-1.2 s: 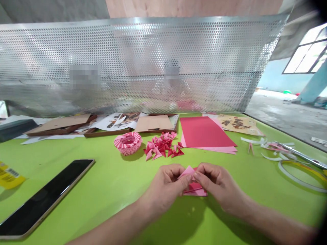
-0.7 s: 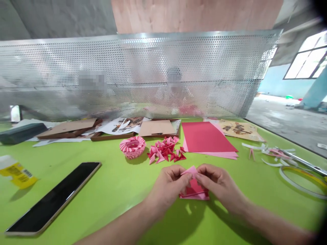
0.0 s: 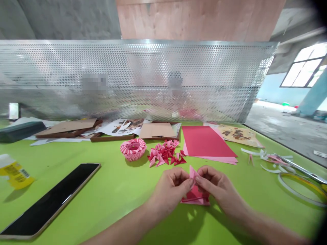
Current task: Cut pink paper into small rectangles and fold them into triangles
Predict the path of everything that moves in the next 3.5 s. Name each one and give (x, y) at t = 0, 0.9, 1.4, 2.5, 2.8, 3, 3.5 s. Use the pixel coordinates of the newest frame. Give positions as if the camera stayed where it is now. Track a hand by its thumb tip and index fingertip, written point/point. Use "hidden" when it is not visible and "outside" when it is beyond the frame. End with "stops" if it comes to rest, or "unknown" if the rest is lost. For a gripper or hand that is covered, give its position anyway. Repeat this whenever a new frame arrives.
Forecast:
small folded pink paper piece: (193, 174) (194, 182) (193, 176) (199, 181) (198, 181) (198, 180) (196, 183)
left hand: (199, 181)/(194, 186) (200, 181)/(196, 192) (197, 182)/(197, 188) (197, 186)/(198, 195) (196, 185)/(197, 196) (195, 185)/(194, 200) (196, 185)/(195, 201)
right hand: (197, 177)/(197, 183) (198, 183)/(193, 182) (205, 185)/(191, 176) (205, 186)/(199, 185) (205, 179)/(203, 189) (202, 180)/(197, 180) (199, 181)/(201, 192)

